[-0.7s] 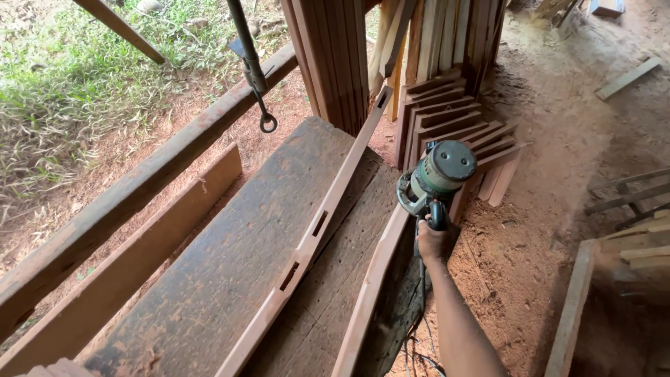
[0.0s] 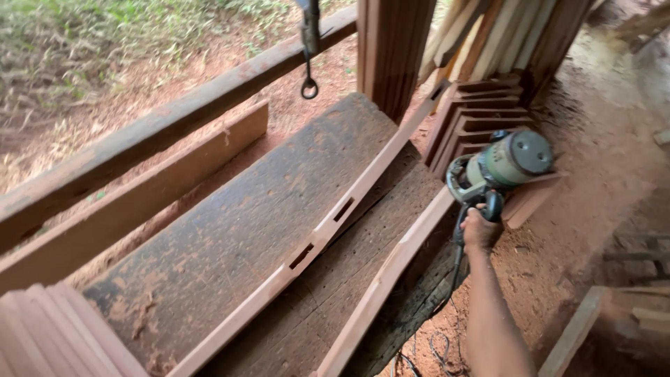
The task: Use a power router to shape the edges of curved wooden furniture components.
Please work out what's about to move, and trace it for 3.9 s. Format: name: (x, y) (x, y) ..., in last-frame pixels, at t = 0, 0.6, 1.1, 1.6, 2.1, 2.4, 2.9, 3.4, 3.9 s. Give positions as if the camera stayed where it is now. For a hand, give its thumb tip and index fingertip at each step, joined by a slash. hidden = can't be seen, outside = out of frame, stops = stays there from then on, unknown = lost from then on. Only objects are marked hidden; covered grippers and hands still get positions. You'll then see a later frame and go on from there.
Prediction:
green power router: (500, 170) (510, 173) (505, 174) (500, 169) (510, 165) (494, 191) (445, 263) (442, 275) (431, 282)
right hand: (471, 208)/(475, 205) (482, 209)/(486, 205) (489, 206)/(494, 202) (492, 202)/(496, 199) (493, 199)/(498, 194) (467, 231)/(475, 222) (442, 315)/(447, 300) (442, 329)/(443, 320) (452, 335)/(451, 325)

